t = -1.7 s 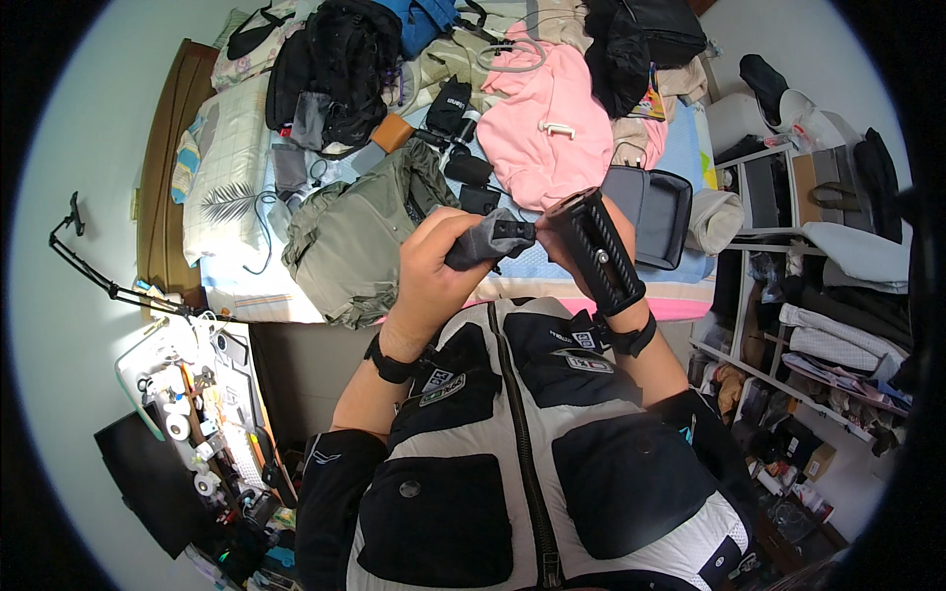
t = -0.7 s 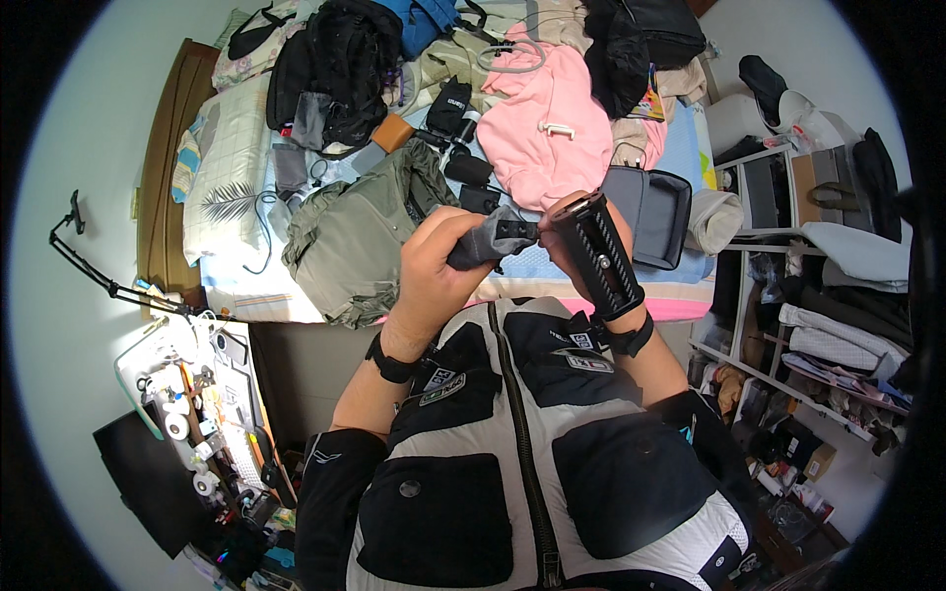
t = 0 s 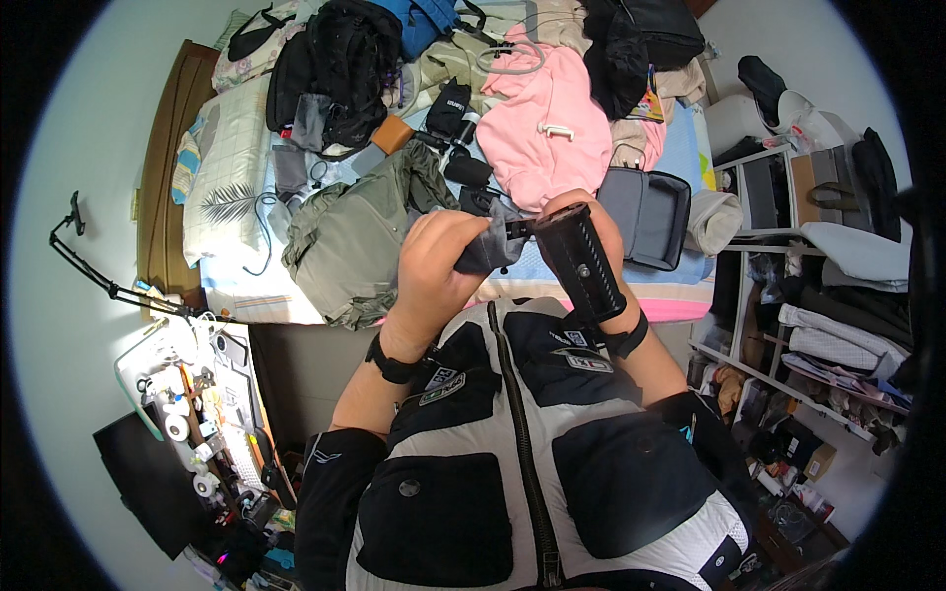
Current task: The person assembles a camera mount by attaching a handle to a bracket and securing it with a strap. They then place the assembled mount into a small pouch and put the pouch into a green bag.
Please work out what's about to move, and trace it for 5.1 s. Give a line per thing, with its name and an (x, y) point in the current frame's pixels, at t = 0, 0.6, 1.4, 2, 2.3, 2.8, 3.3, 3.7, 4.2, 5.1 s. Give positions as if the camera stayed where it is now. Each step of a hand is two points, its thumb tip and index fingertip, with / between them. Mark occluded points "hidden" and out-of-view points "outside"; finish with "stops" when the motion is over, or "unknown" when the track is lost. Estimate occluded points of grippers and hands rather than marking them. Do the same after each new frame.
black carbon-pattern handle grip: (581, 263) (561, 262) (560, 261) (563, 271) (562, 270) (562, 261) (601, 237) (582, 250) (575, 244) (608, 212)
gray drawstring pouch: (491, 247) (495, 245) (490, 241) (490, 246) (488, 245) (491, 245) (482, 240) (482, 240) (491, 243) (469, 232)
small black mounting bracket: (519, 229) (517, 225) (515, 226) (518, 231) (517, 229) (515, 228) (526, 232) (518, 230) (519, 225) (504, 209)
left hand: (490, 248)/(482, 225) (482, 252)/(488, 222) (489, 257)/(486, 222) (491, 258)/(488, 225) (487, 251)/(484, 225) (489, 254)/(486, 223) (491, 251)/(482, 221) (491, 251)/(482, 222) (490, 248)/(484, 222) (438, 197)/(447, 194)
right hand: (541, 234)/(548, 219) (536, 233)/(547, 224) (537, 239)/(546, 225) (541, 248)/(549, 231) (540, 248)/(548, 230) (531, 235)/(545, 219) (549, 220)/(546, 210) (540, 241)/(542, 227) (535, 226)/(544, 215) (570, 197)/(543, 190)

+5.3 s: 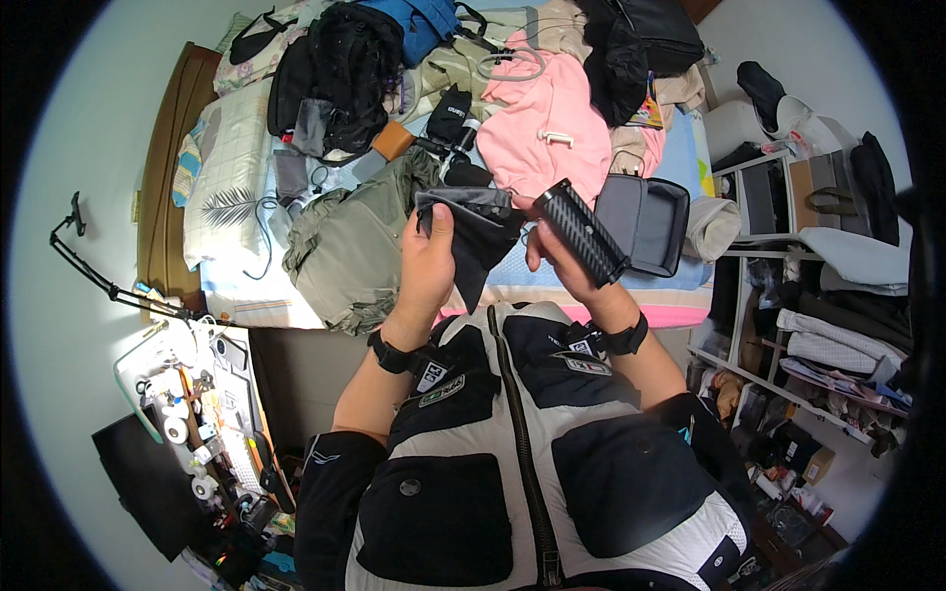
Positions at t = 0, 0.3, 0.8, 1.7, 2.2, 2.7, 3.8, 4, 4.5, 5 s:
black carbon-pattern handle grip: (581, 233) (576, 233) (590, 206) (602, 200) (600, 206) (608, 209) (584, 209) (582, 208) (585, 207) (611, 196)
gray drawstring pouch: (475, 238) (477, 241) (483, 244) (509, 248) (514, 243) (518, 246) (510, 242) stops
small black mounting bracket: (507, 216) (507, 227) (515, 236) (503, 223) (511, 222) (486, 204) (522, 200) (513, 199) stops
left hand: (434, 201)/(455, 201) (434, 205)/(466, 205) (463, 207)/(483, 213) (489, 239)/(485, 216) (504, 231)/(497, 211) (484, 217)/(483, 200) (503, 240)/(505, 211) (500, 233)/(503, 214) stops
right hand: (536, 224)/(514, 198) (533, 228)/(505, 221) (562, 202)/(529, 231) (575, 193)/(538, 209) (563, 201)/(532, 209) (573, 195)/(548, 225) (534, 223)/(541, 216) (532, 223)/(537, 216) (536, 220)/(538, 213) (599, 187)/(544, 208)

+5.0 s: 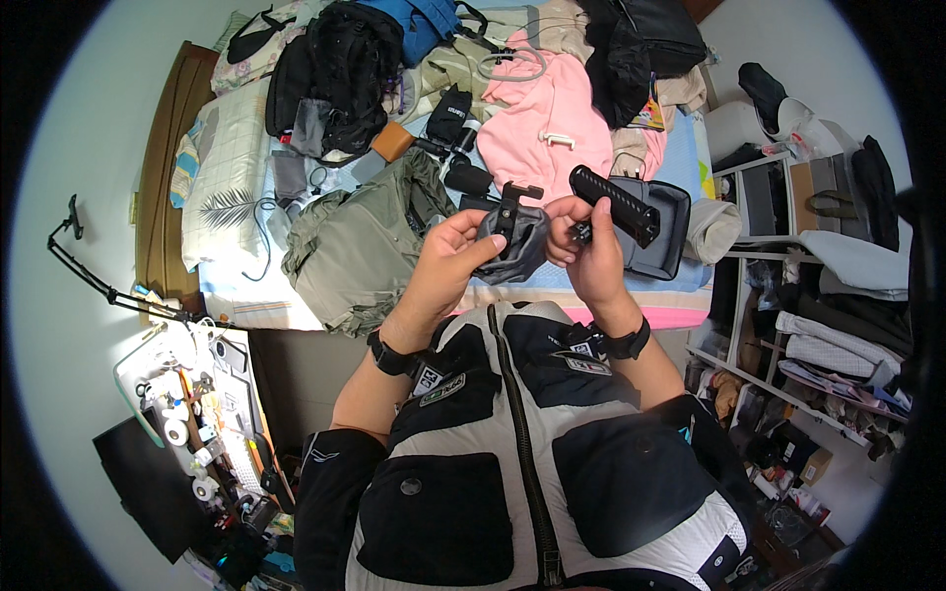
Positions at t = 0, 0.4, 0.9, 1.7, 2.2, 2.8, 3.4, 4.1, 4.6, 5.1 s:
black carbon-pattern handle grip: (615, 205) (627, 209) (619, 203) (613, 200) (611, 197) (626, 201) (629, 206) (614, 216) (603, 223) (592, 224)
gray drawstring pouch: (513, 248) (506, 241) (506, 238) (503, 238) (498, 237) (501, 237) (502, 239) (524, 265) (521, 277) (522, 281)
small black mounting bracket: (510, 205) (497, 198) (495, 198) (483, 198) (477, 201) (478, 201) (481, 199) (481, 222) stops
left hand: (499, 240)/(502, 222) (492, 232)/(497, 217) (492, 231)/(496, 219) (486, 223)/(494, 216) (488, 228)/(495, 213) (487, 226)/(494, 212) (488, 227)/(495, 208) (534, 241)/(528, 229) (533, 248)/(532, 232) (525, 245)/(525, 237)
right hand: (604, 196)/(547, 216) (621, 202)/(574, 225) (611, 215)/(566, 204) (599, 222)/(559, 197) (597, 216)/(563, 180) (626, 221)/(588, 196) (620, 235)/(572, 202) (572, 243)/(558, 208) (547, 242)/(553, 208) (535, 251)/(542, 213)

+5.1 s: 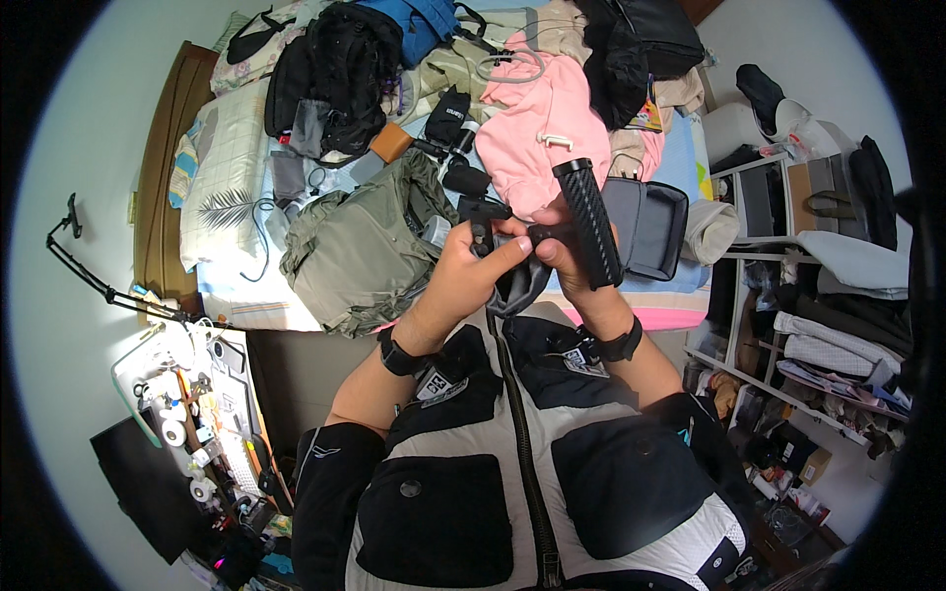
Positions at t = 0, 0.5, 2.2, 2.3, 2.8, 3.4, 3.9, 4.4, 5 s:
black carbon-pattern handle grip: (590, 223) (589, 225) (526, 267) (526, 260) (540, 254) (566, 258) (540, 229) (535, 230) (524, 219)
gray drawstring pouch: (520, 279) (522, 282) (495, 236) (493, 242) (501, 244) (507, 247) (501, 278) (499, 273) (520, 263)
small black mounting bracket: (482, 223) (491, 228) (511, 202) (518, 202) (520, 217) hidden hidden hidden hidden
left hand: (524, 243)/(523, 236) (526, 243)/(524, 233) (483, 232)/(475, 188) (483, 230)/(473, 187) (479, 233)/(486, 205) (484, 253)/(504, 209) (494, 258)/(505, 206) (494, 266)/(510, 209) (509, 246)/(506, 208)
right hand: (533, 249)/(540, 212) (531, 252)/(538, 214) (536, 269)/(519, 249) (536, 267)/(518, 247) (531, 265)/(523, 238) (540, 256)/(535, 220) (538, 242)/(540, 225) (542, 240)/(539, 216) (547, 222)/(537, 198)

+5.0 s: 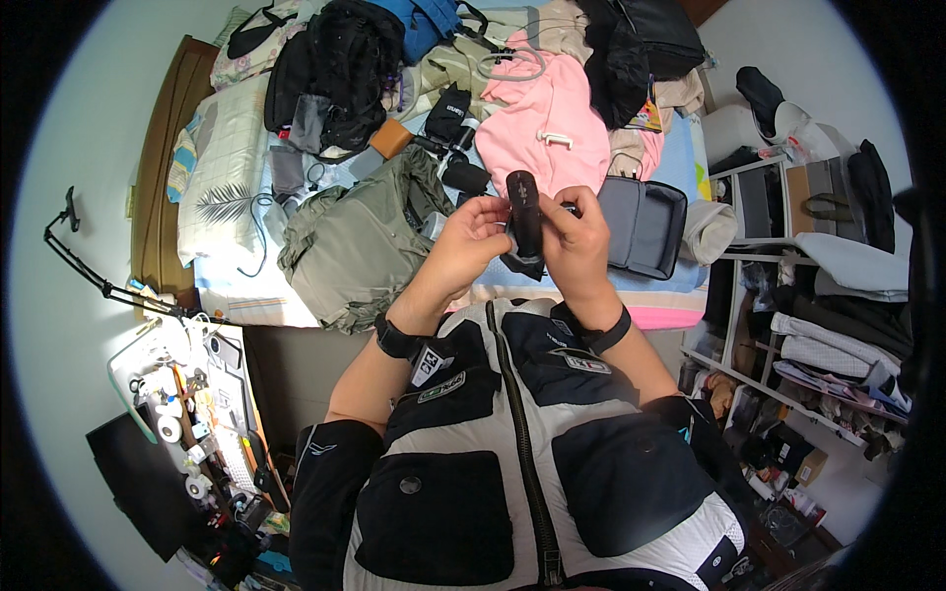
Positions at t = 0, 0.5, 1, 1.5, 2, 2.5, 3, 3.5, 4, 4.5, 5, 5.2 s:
black carbon-pattern handle grip: (525, 214) (502, 218) (492, 226) (497, 239) (501, 263) (506, 272) (509, 267) (511, 250) (521, 245) (580, 220) (563, 223) (551, 228)
gray drawstring pouch: (520, 259) (510, 243) (527, 228) (515, 239) (514, 236) (509, 247) (514, 230) (507, 244) (513, 245) (512, 240) (503, 267) (499, 267)
left hand: (510, 241)/(507, 204) (479, 223)/(471, 194) (488, 227)/(486, 196) (476, 233)/(495, 214) (498, 232)/(502, 202) (517, 250)/(506, 234) (513, 234)/(506, 234) (498, 217)/(499, 223) (509, 232)/(508, 233) (481, 223)/(497, 199) (514, 243)/(529, 231) (507, 220)/(525, 232)
right hand: (548, 218)/(539, 194) (545, 237)/(533, 197) (568, 218)/(558, 188) (555, 229)/(544, 206) (533, 219)/(529, 202) (527, 227)/(522, 220) (526, 234)/(521, 225) (515, 265)/(511, 209) (498, 274)/(502, 213) (554, 222)/(564, 220) (533, 233)/(538, 228) (523, 250)/(530, 233)

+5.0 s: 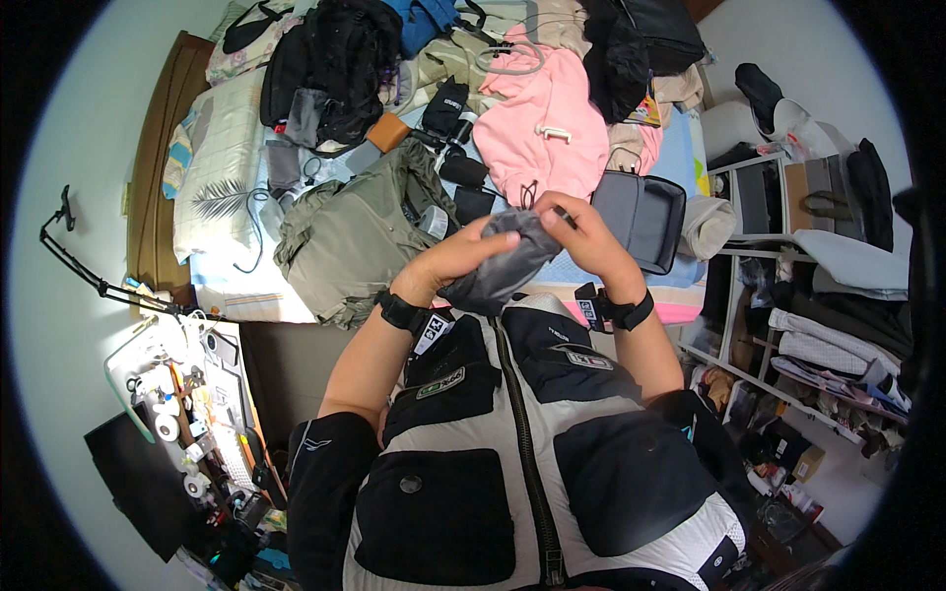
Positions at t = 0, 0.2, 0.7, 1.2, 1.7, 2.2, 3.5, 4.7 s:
black carbon-pattern handle grip: (563, 217) (551, 222) (556, 199) (517, 220) (520, 214) (503, 235) (492, 215) hidden
gray drawstring pouch: (503, 262) (498, 262) (503, 241) (500, 241) (497, 218) (500, 235) (477, 222) (506, 239)
left hand: (514, 237)/(529, 225) (506, 214)/(524, 226) (520, 240)/(523, 208) (506, 210)/(502, 208) (469, 191)/(494, 198) (484, 189)/(509, 201) (429, 172)/(460, 190) (495, 201)/(482, 226)
right hand: (533, 227)/(538, 222) (524, 245)/(530, 227) (537, 204)/(548, 183) (523, 239)/(527, 217) (534, 209)/(527, 198) (506, 233)/(505, 219) (526, 215)/(527, 245) (493, 249)/(498, 223)

